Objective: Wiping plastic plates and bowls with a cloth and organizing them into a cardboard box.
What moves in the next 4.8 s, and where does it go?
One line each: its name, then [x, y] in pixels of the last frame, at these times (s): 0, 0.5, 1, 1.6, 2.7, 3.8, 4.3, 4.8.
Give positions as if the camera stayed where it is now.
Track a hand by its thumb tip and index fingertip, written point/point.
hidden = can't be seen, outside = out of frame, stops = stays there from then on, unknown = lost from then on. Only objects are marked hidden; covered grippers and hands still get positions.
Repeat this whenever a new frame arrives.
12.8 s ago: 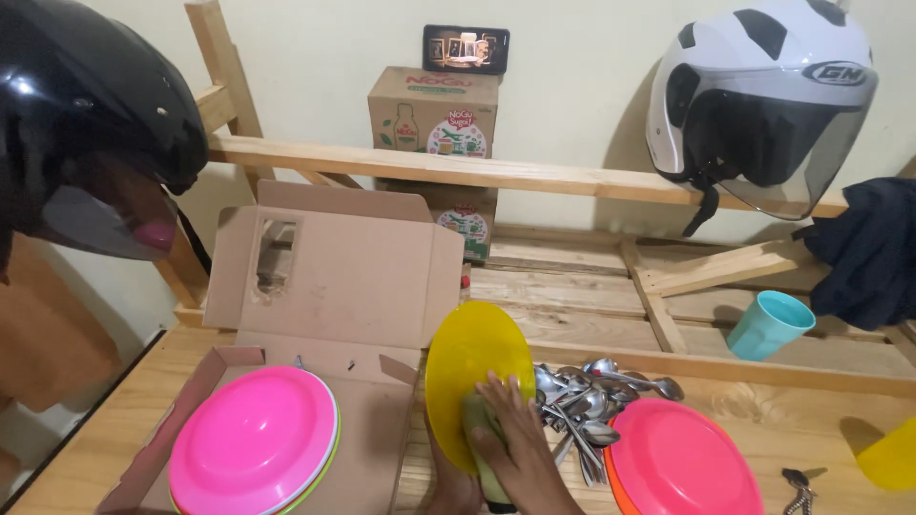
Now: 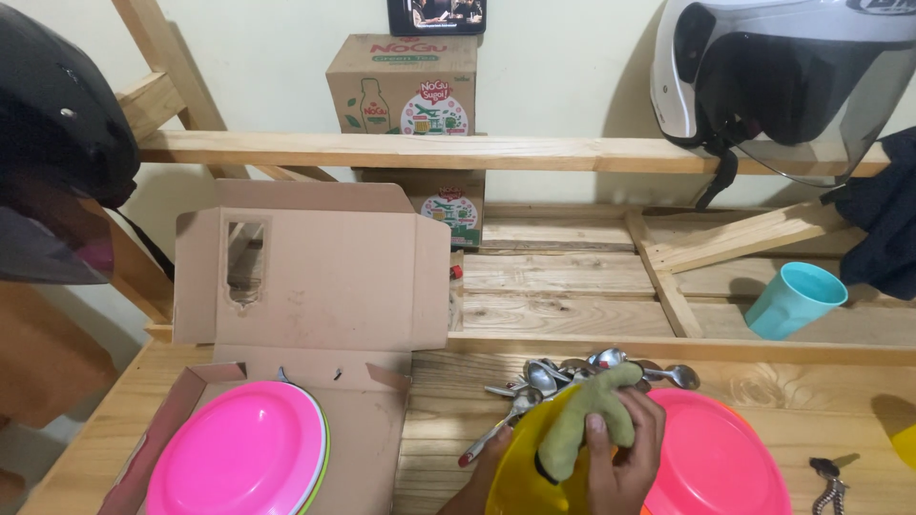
translucent yellow plastic plate: hidden hidden [492, 418] [508, 418] [528, 389] [504, 407] [538, 437] [551, 429]
green cloth with black trim: [587, 415] [472, 478] [527, 435] [536, 455] [614, 415] [580, 401] [593, 415] [543, 451]
right hand: [592, 417]/[611, 394] [480, 492]/[484, 481] [519, 432]/[530, 403] [539, 432]/[528, 404] [564, 458]/[607, 414] [559, 415]/[575, 370] [588, 441]/[596, 382] [525, 486]/[535, 433]

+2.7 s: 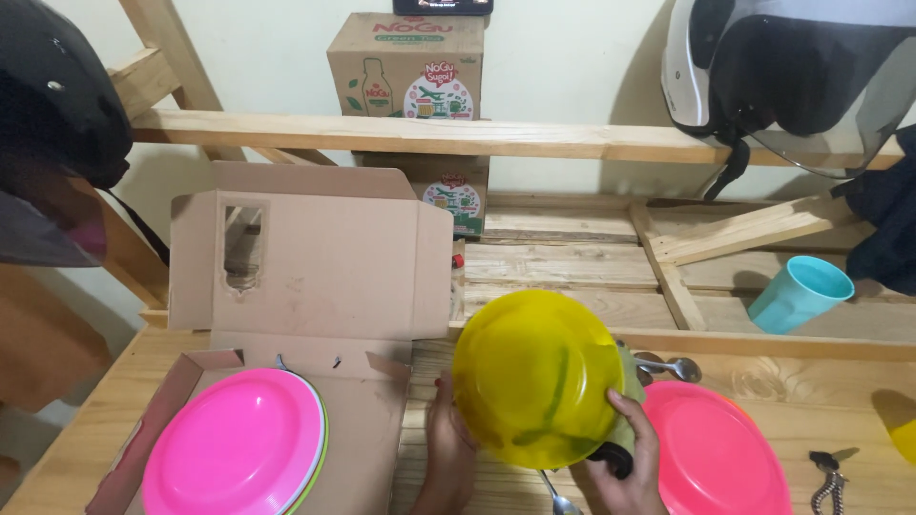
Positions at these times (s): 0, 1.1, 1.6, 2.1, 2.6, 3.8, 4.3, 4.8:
translucent yellow plastic plate: [537, 379] [513, 397] [550, 428] [562, 420] [512, 408] hidden hidden [549, 419]
green cloth with black trim: [624, 408] [592, 393] [607, 407] [553, 442] [590, 396] [519, 449] [574, 435] [612, 398]
left hand: [448, 372]/[473, 368] [423, 384]/[456, 375] [497, 449]/[527, 450] [506, 466]/[526, 463] [439, 397]/[470, 400] unknown
right hand: [572, 449]/[618, 406] [571, 406]/[587, 361] [603, 433]/[610, 374] [534, 476]/[545, 424] [589, 410]/[591, 366] [491, 467]/[491, 444] [550, 467]/[558, 420] [612, 409]/[613, 356]

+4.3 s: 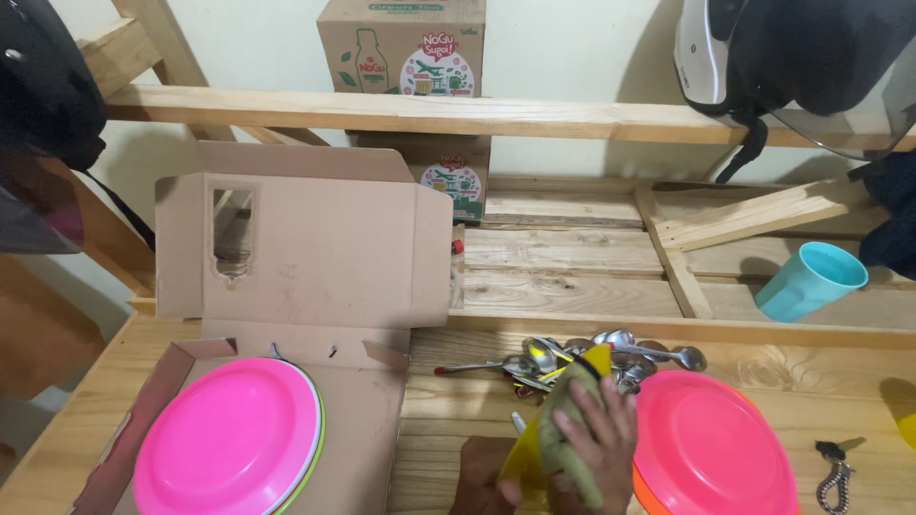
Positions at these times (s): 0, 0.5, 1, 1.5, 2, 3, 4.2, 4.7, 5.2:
translucent yellow plastic plate: hidden [547, 414] [516, 391] [532, 403] [521, 402] [522, 380] [518, 379] [514, 373] [464, 363]
green cloth with black trim: [572, 429] [613, 393] [529, 410] [607, 383] [629, 398] [623, 404] [627, 409] [623, 410] [587, 413]
right hand: [548, 462]/[557, 414] [612, 405]/[614, 349] [517, 450]/[525, 389] [600, 386]/[606, 344] [623, 383]/[612, 358] [615, 386]/[599, 371] [643, 385]/[613, 364] [638, 386]/[609, 365] [617, 392]/[575, 373]

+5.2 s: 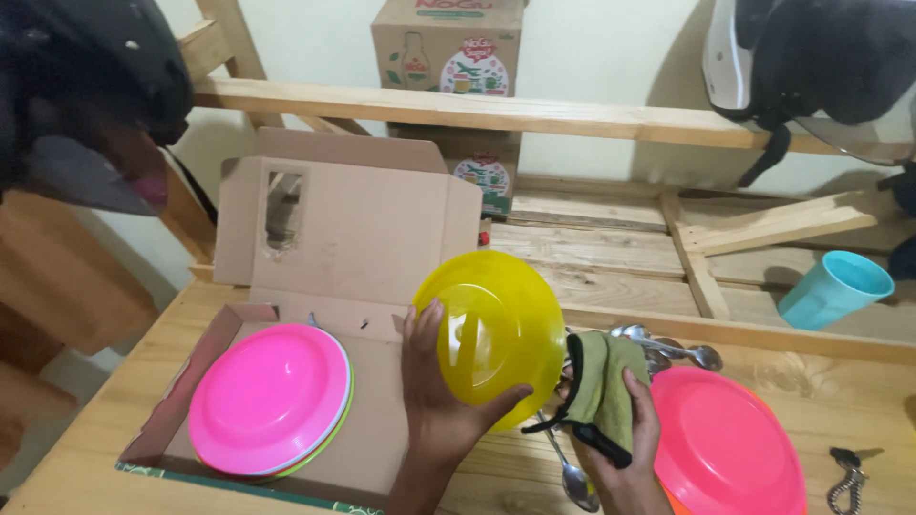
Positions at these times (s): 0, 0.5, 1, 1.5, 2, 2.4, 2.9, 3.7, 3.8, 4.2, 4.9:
translucent yellow plastic plate: [487, 340] [383, 356] [295, 377] [275, 400] [274, 378] stops
green cloth with black trim: [601, 389] [534, 382] [460, 360] [460, 358] [504, 362] [611, 381] [766, 406] [898, 465] [912, 467] outside outside
coral pink plastic plate: [723, 446] [723, 446] [723, 446] [723, 446] [723, 446] [723, 446] [723, 446] [749, 463] [757, 463] [759, 466] [797, 447]
left hand: [528, 391]/[440, 315] [409, 399]/[302, 329] [318, 400]/[202, 349] [307, 410]/[222, 351] [355, 392]/[329, 357] [477, 390]/[463, 360] [658, 421]/[647, 391] outside/[722, 392] outside/[733, 394] outside/[743, 401] [785, 502]/[748, 378]
right hand: [630, 370]/[591, 352] [551, 362]/[522, 351] [479, 336]/[458, 326] [476, 334]/[456, 324] [522, 338]/[488, 329] [640, 361]/[608, 342] [801, 395]/[757, 366] outside/[906, 416] outside/[915, 420] outside outside

